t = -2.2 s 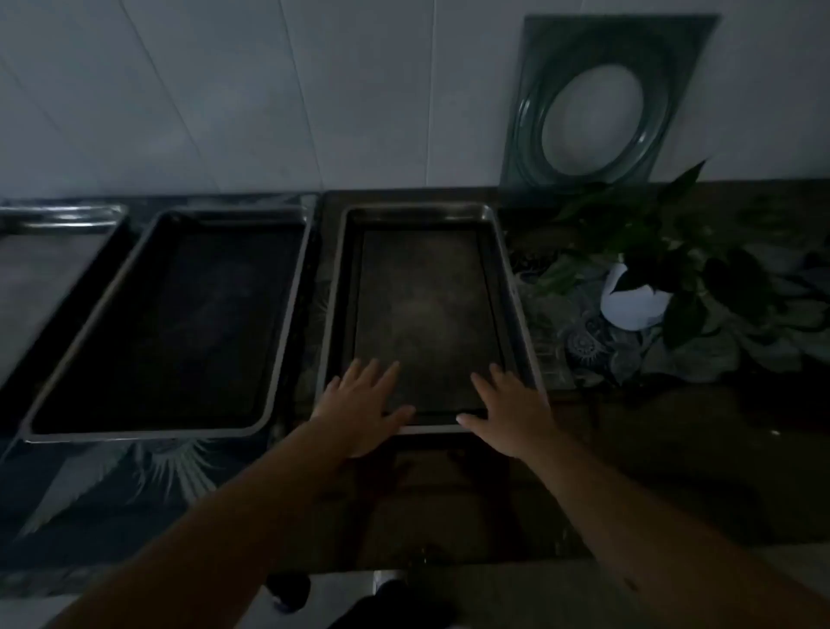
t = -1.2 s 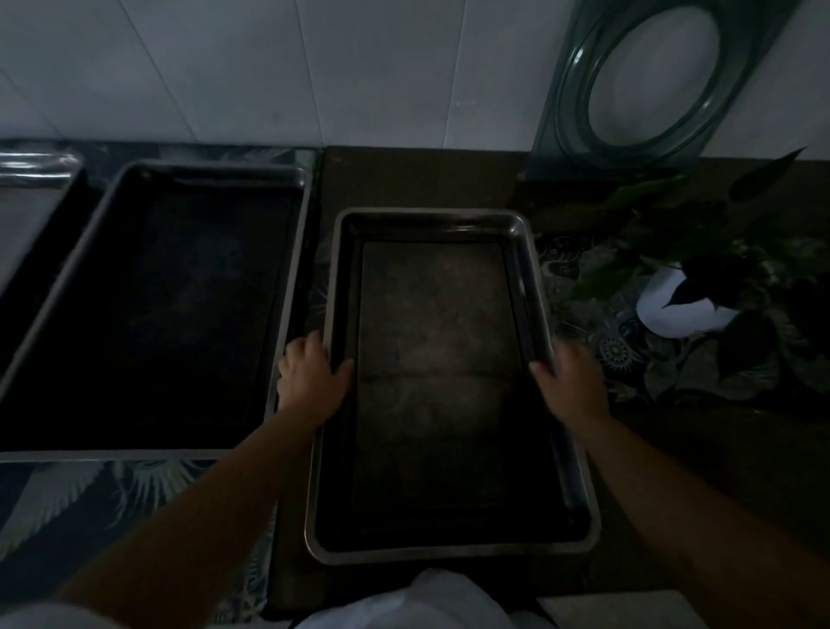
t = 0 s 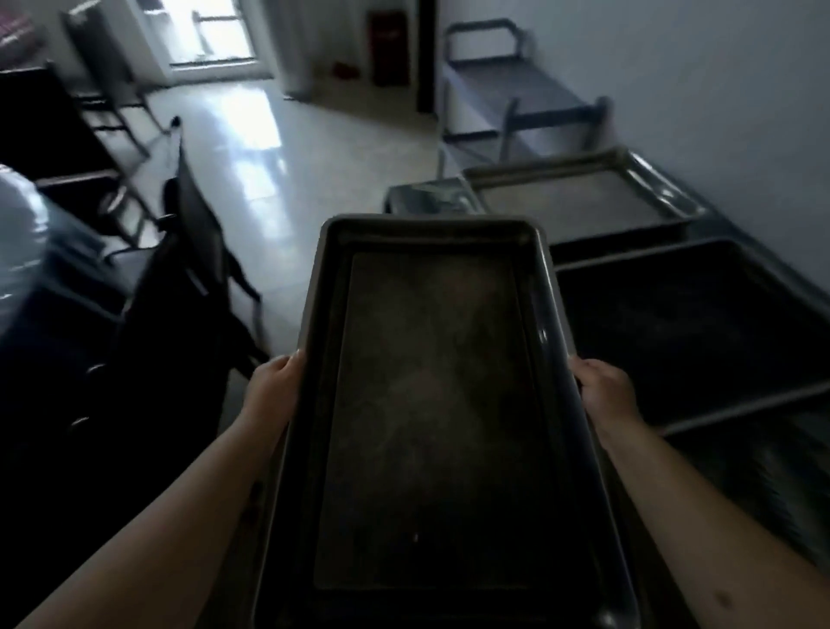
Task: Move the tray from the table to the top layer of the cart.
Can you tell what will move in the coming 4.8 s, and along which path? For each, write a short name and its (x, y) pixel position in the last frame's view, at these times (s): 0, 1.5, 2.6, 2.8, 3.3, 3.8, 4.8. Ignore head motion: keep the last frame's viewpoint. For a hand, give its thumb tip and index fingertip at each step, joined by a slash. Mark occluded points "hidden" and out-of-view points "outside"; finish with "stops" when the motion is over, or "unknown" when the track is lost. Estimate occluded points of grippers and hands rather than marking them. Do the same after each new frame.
dull gray metal tray: (434, 402) (291, 165) (331, 47) (352, 41) (387, 48) (421, 48) (488, 51)
left hand: (304, 349)/(314, 378) (210, 173)/(223, 191) (289, 50)/(293, 58) (319, 39)/(321, 50) (390, 37)/(388, 49) (424, 45)/(419, 57) (453, 59)/(455, 68)
right hand: (568, 356)/(557, 375) (365, 148)/(370, 166) (388, 56)/(385, 65) (407, 54)/(403, 62) (429, 72)/(423, 82) (462, 81)/(452, 84) (537, 75)/(535, 83)

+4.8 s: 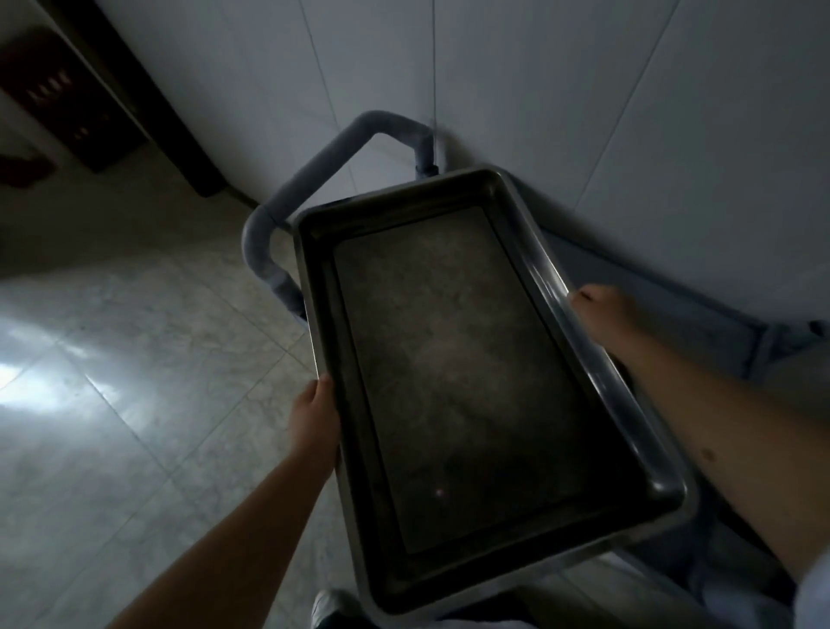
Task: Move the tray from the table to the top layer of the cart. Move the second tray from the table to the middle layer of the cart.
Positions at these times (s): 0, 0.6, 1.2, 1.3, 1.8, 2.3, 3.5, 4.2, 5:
dull gray metal tray: (464, 370) (452, 354) (467, 342) (479, 339) (509, 316) (517, 316) hidden hidden hidden
left hand: (330, 374)/(351, 390) (334, 405)/(347, 411) (389, 449)/(396, 449) (421, 454)/(428, 454) (519, 447)/(515, 456) (458, 401)/(450, 404) outside unknown
right hand: (571, 297)/(576, 317) (558, 563)/(615, 594) (576, 564)/(558, 562) (621, 544)/(601, 546) (716, 471)/(697, 479) (550, 452)/(574, 443) outside unknown

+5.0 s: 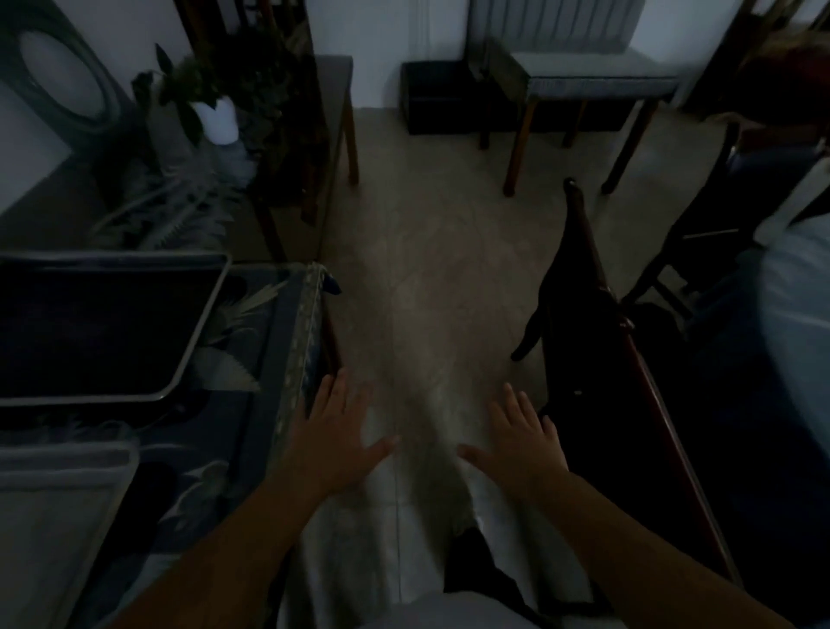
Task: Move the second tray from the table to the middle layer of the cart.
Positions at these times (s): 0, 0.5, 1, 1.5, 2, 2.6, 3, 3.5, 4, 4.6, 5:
black metal tray: (84, 324) (84, 324) (84, 324) (79, 316) (167, 310) (186, 345) (218, 338) (207, 363) (324, 495) outside outside
left hand: (397, 433)/(365, 373) (329, 314)/(280, 302) (211, 330)/(170, 354) (191, 344)/(195, 357) (288, 338)/(286, 355) (97, 385)/(114, 408) (118, 384)/(145, 392) (151, 399)/(182, 404) (470, 553)/(449, 537) outside outside
right hand: (458, 444)/(490, 393) (387, 303)/(387, 269) (228, 301)/(206, 280) (214, 286)/(226, 285) (294, 279)/(302, 279) (173, 246)/(190, 259) (175, 235)/(194, 244) (149, 253)/(169, 262) (161, 434)/(191, 409) outside outside

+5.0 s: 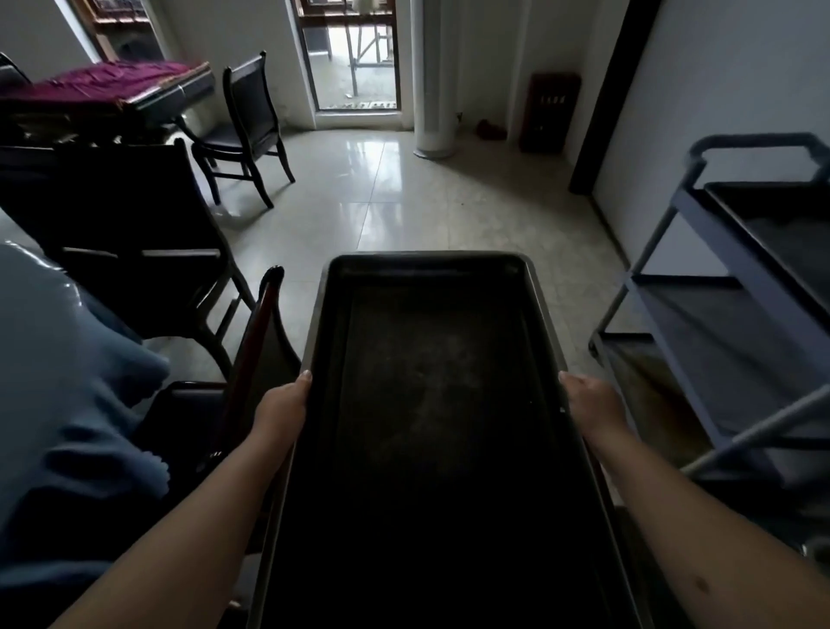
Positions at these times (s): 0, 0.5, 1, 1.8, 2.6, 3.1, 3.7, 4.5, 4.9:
black metal tray: (436, 421) (445, 255) (490, 186) (552, 175) (631, 235) (656, 307) (660, 327) (666, 325) (661, 309)
left hand: (307, 371)/(318, 405) (350, 239)/(356, 261) (436, 158)/(433, 180) (549, 149)/(535, 166) (624, 225)/(604, 235) (655, 282)/(645, 287) (653, 290)/(646, 298) (646, 292)/(647, 300) (644, 291)/(645, 301)
right hand: (562, 373)/(560, 394) (537, 233)/(536, 257) (576, 195)/(571, 207) (622, 231)/(609, 240) (676, 333)/(654, 333) (724, 381)/(708, 385) (737, 380)/(725, 387) (756, 364)/(764, 382) (658, 396)/(648, 398)

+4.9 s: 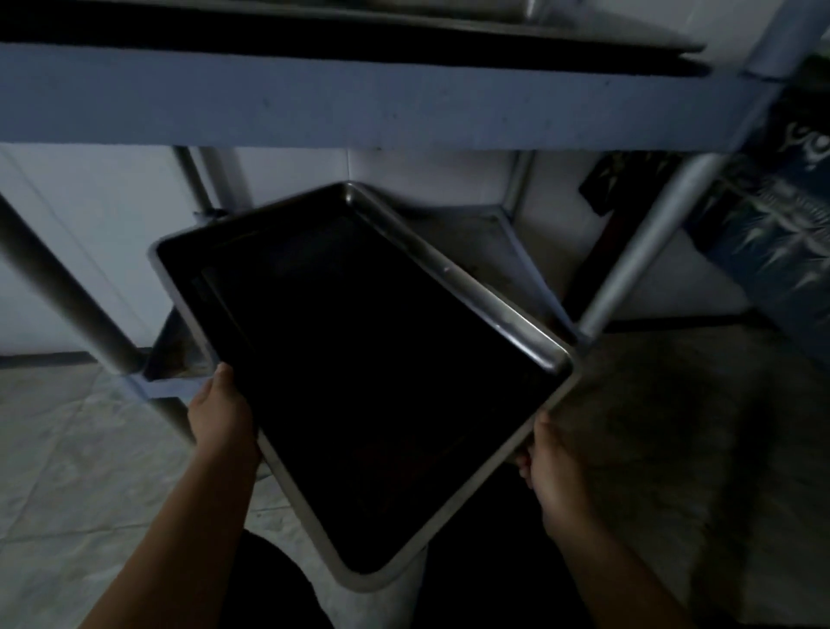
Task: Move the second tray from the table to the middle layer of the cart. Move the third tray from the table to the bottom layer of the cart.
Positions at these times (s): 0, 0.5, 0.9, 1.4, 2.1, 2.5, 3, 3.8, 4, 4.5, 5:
black metal tray: (363, 350) (340, 315) (348, 292) (373, 272) (372, 287) stops
left hand: (225, 366)/(246, 370) (274, 365)/(296, 361) (321, 347)/(340, 345) (342, 349)/(331, 343) (356, 333)/(332, 287) unknown
right hand: (533, 418)/(516, 434) (524, 295)/(525, 311) (470, 288)/(476, 282) (431, 335)/(438, 340) (420, 347)/(437, 313) (496, 185)/(552, 195) unknown

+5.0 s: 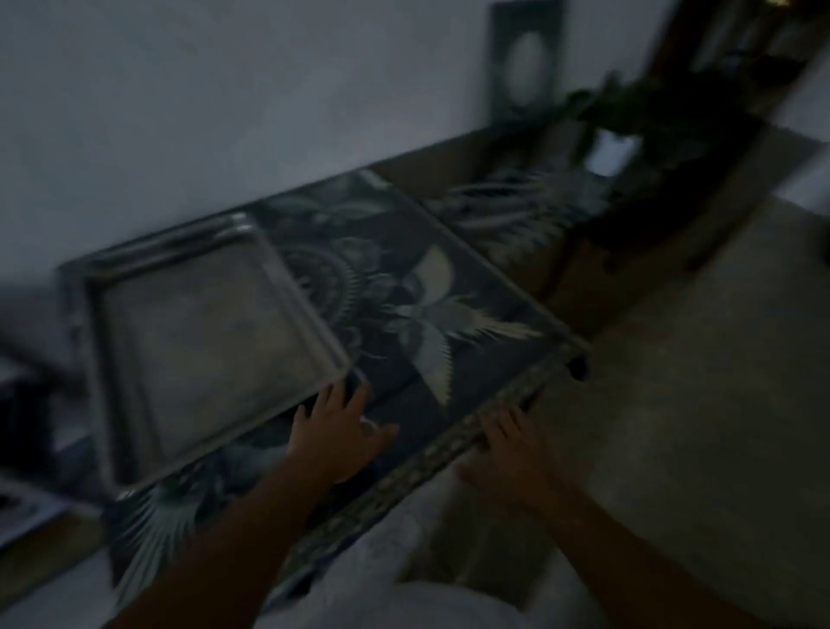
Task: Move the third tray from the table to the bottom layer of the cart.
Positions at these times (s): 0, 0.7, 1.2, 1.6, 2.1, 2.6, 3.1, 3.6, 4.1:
shiny silver metal tray: (201, 344) (185, 330) (201, 384) (212, 381) (234, 392) (239, 440) outside outside outside
left hand: (396, 423)/(364, 377) (236, 436)/(211, 431) (291, 522)/(277, 530) (206, 449)/(175, 434) (120, 429)/(136, 451) (95, 511)/(133, 527) outside outside unknown
right hand: (452, 462)/(481, 409) (292, 412)/(318, 400) (339, 478)/(364, 464) (311, 386)/(322, 367) (315, 317)/(321, 330) (316, 332)/(319, 346) (132, 523)/(152, 536) outside outside

